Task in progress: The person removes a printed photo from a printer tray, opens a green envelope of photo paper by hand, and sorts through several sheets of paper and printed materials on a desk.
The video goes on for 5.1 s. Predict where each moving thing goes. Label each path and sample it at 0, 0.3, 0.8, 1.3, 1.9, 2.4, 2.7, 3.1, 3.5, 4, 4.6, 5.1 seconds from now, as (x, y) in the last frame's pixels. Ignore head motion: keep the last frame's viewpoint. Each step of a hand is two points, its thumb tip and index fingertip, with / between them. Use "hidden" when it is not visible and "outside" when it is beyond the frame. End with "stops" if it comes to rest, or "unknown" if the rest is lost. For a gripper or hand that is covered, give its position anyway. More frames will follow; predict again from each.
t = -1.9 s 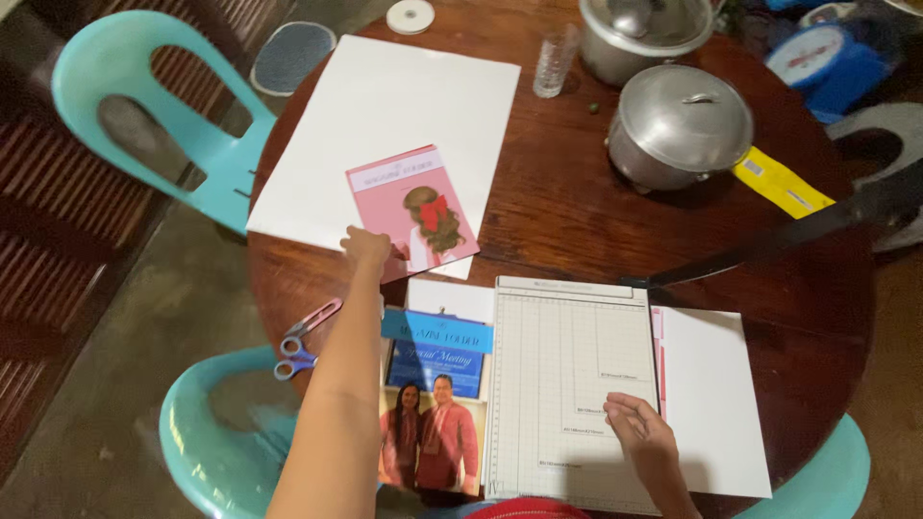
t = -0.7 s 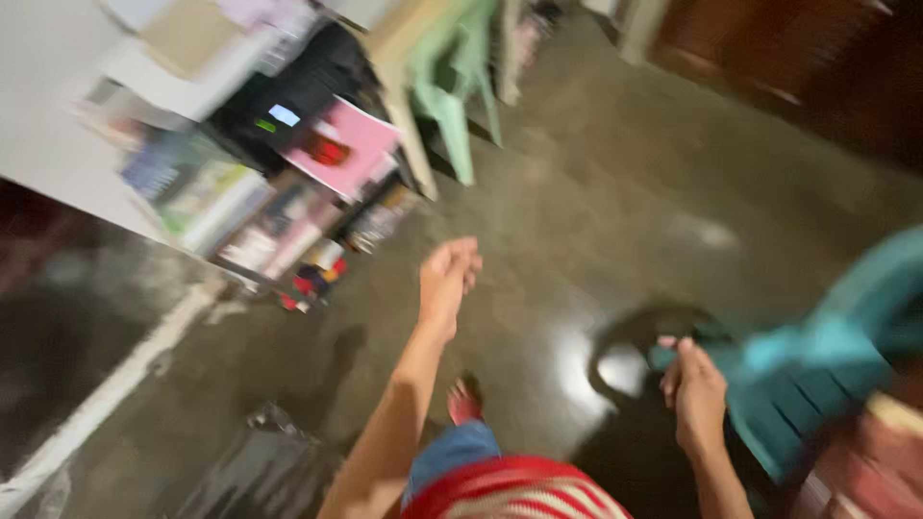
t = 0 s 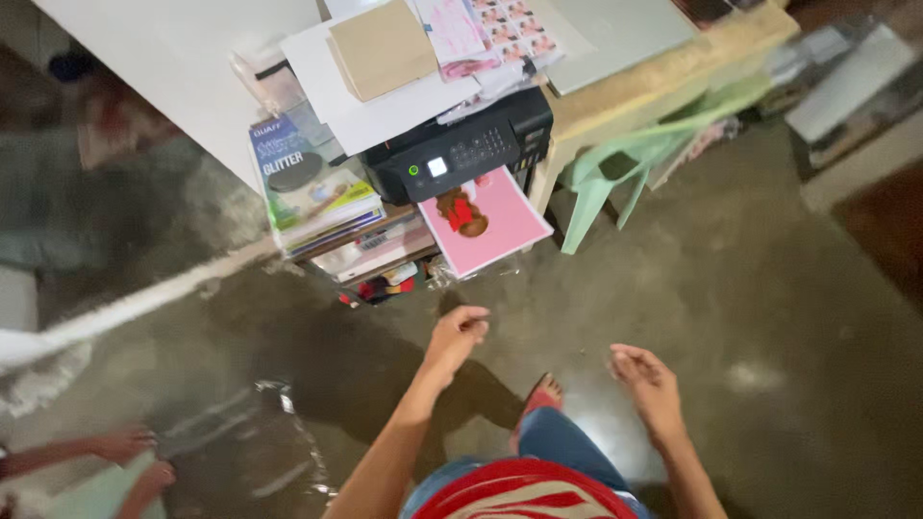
pink photo printout with white border: (483, 219) (483, 219) (488, 234) (489, 226) (480, 213) (462, 211) (462, 211) (462, 211) (462, 211) hidden hidden hidden
left hand: (486, 329)/(488, 318) (474, 290)/(457, 261) (461, 280)/(456, 262) (452, 281)/(454, 265) (434, 254)/(437, 254) (325, 218)/(327, 215) (259, 176)/(269, 174) (233, 137)/(245, 139) (231, 85)/(246, 89) (213, 119)/(226, 125) outside outside
right hand: (620, 358)/(613, 352) (559, 283)/(557, 267) (535, 252)/(539, 243) (541, 249)/(536, 233) (529, 207)/(526, 206) (529, 217)/(525, 203) (486, 128)/(493, 138) (471, 158)/(479, 164) (399, 23)/(402, 11) outside outside outside

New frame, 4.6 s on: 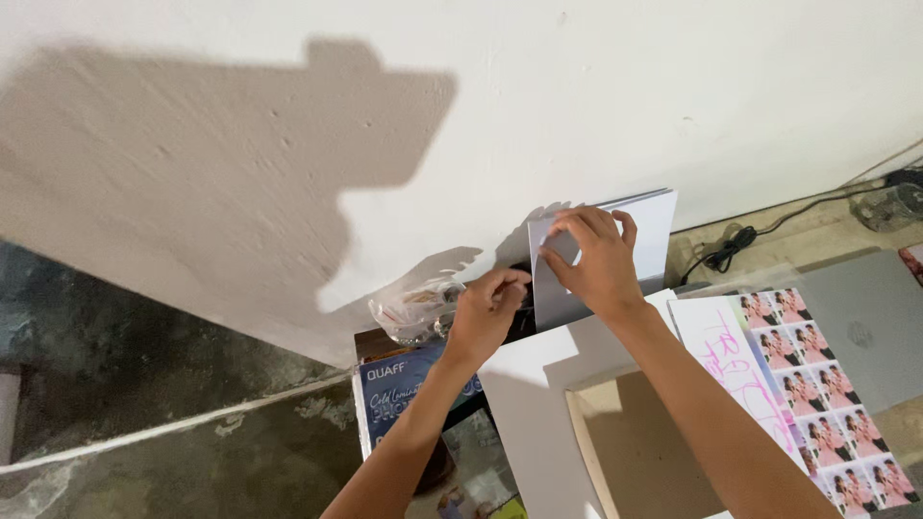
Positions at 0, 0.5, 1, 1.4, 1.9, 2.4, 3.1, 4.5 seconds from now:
left hand: (519, 285)/(525, 278) (524, 268)/(524, 228) (526, 266)/(532, 231) (527, 272)/(537, 237) (541, 275)/(542, 259) (528, 264)/(531, 219) (534, 272)/(532, 224) (529, 270)/(537, 224)
right hand: (545, 251)/(553, 235) (534, 245)/(549, 215) (545, 244)/(556, 216) (547, 245)/(556, 234) (547, 251)/(558, 239) (549, 250)/(554, 224) (548, 249)/(551, 217) (549, 243)/(565, 231)

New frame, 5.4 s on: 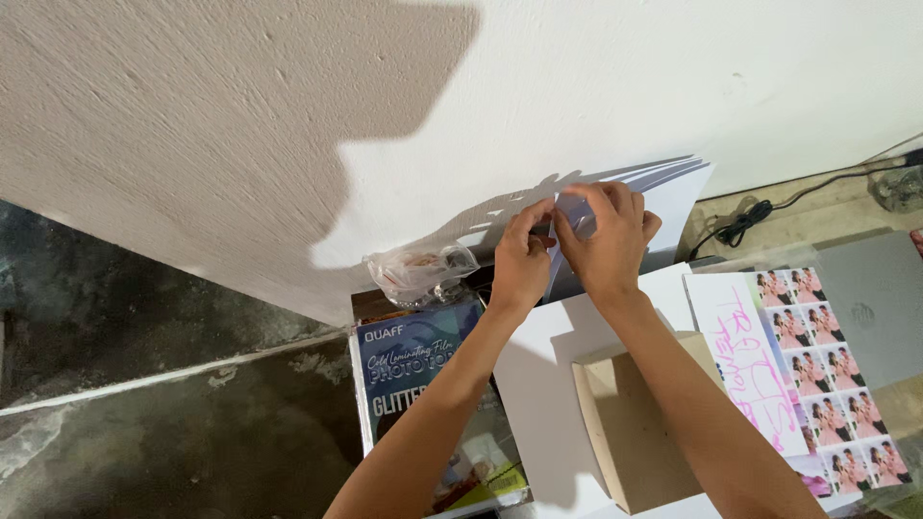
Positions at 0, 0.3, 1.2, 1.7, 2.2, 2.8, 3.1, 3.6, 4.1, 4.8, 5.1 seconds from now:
blue glitter laminating film pack: (436, 408) (436, 408) (436, 408) (436, 408) (436, 408) (436, 408) (436, 408) (436, 408) (431, 399) (395, 418) (381, 425)
left hand: (535, 242)/(551, 202) (533, 243)/(549, 203) (531, 245)/(547, 202) (529, 246)/(545, 201) (536, 247)/(560, 208) (542, 246)/(560, 214) (521, 248)/(537, 217) (357, 411)/(359, 396) (375, 415)/(375, 395) (381, 430)/(375, 403) (399, 438)/(387, 414)
right hand: (558, 216)/(570, 193) (557, 219)/(561, 193) (553, 218)/(572, 202) (557, 222)/(577, 205) (563, 228)/(576, 197) (568, 225)/(579, 201) (561, 226)/(572, 201) (551, 215)/(552, 195) (336, 433)/(351, 375) (405, 445)/(410, 390) (424, 453)/(424, 400)

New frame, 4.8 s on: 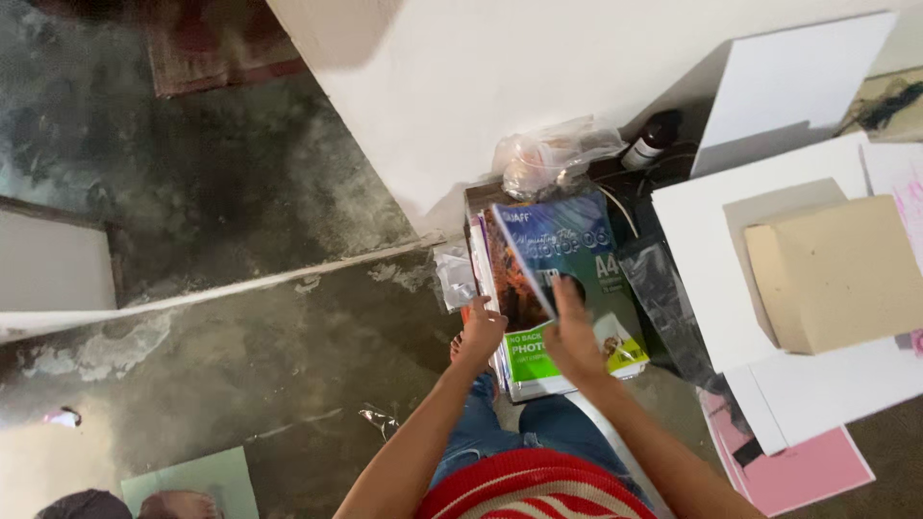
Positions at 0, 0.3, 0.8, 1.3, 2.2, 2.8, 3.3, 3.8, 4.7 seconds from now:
blue glitter laminating film pack: (568, 285) (586, 274) (573, 287) (611, 304) stops
green photo paper envelope: (531, 310) (538, 297) (467, 304) (546, 306) (586, 237) (593, 314) (596, 267) (613, 313) (646, 325)
left hand: (502, 324)/(492, 302) (525, 328)/(509, 309) (416, 295)/(426, 282) (461, 269)/(479, 267) (455, 274)/(431, 231) (559, 233)/(600, 211) (526, 243)/(503, 199) (539, 287)/(546, 271) (630, 315)/(567, 222)
right hand: (552, 323)/(560, 272) (593, 319)/(596, 269) (552, 339)/(561, 275) (627, 355)/(611, 329) (727, 322)/(714, 305) (673, 283)/(672, 221) (713, 254)/(700, 245) (766, 242)/(778, 206) (672, 287)/(672, 259)

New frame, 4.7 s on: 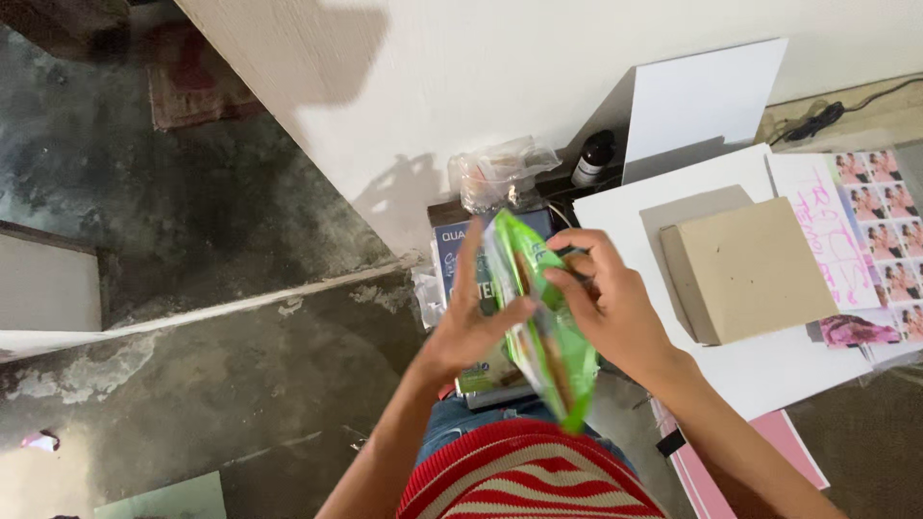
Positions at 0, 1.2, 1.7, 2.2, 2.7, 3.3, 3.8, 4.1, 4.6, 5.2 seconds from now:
green photo paper envelope: (539, 317) (560, 305) (561, 298) (571, 305) (557, 308) (556, 309) (538, 301) stops
bunch of glossy white photo sheets: hidden (549, 304) (578, 288) (577, 302) (557, 310) (563, 305) (536, 304) (531, 304) stops
left hand: (527, 309)/(475, 229) (526, 276)/(522, 295) (554, 289)/(539, 287) (546, 292)/(530, 286) (542, 293)/(524, 291) (539, 283)/(531, 281) (525, 289)/(512, 292) (519, 290)/(506, 293) stops
right hand: (553, 279)/(552, 254) (560, 311)/(576, 291) (583, 273)/(594, 269) (593, 293)/(575, 277) (556, 312)/(569, 282) (569, 296)/(579, 283) (533, 324)/(542, 273) (534, 329)/(539, 275) stops

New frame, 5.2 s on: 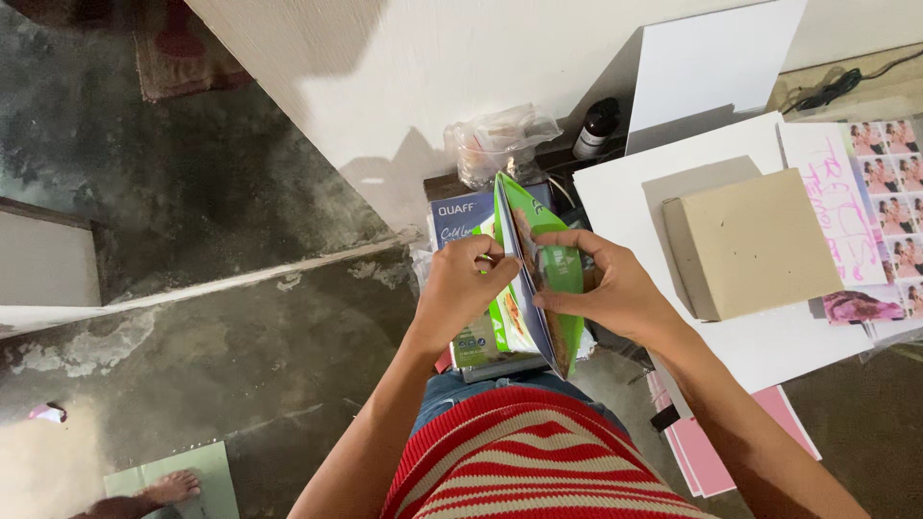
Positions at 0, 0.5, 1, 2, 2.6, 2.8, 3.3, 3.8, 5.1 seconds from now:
green photo paper envelope: (535, 277) (534, 275) (516, 274) (588, 275) (531, 300) (539, 268) (541, 271) (525, 270) (497, 281)
bunch of glossy white photo sheets: (526, 280) (527, 277) (513, 274) (259, 211) (712, 219) (829, 183) (791, 232) stops
left hand: (514, 264)/(504, 269) (514, 263)/(504, 268) (515, 278)/(486, 269) (112, 176)/(35, 159) (545, 158)/(539, 146) (659, 142)/(649, 131) (606, 233)/(593, 156) (512, 268)/(507, 268) (484, 290)/(480, 269)
right hand: (539, 304)/(537, 244) (544, 301)/(535, 244) (530, 299)/(520, 242) (589, 268)/(590, 222) (674, 292)/(626, 267) (648, 285)/(604, 266) (609, 288)/(598, 268) (541, 285)/(546, 259) (490, 316)/(496, 263)

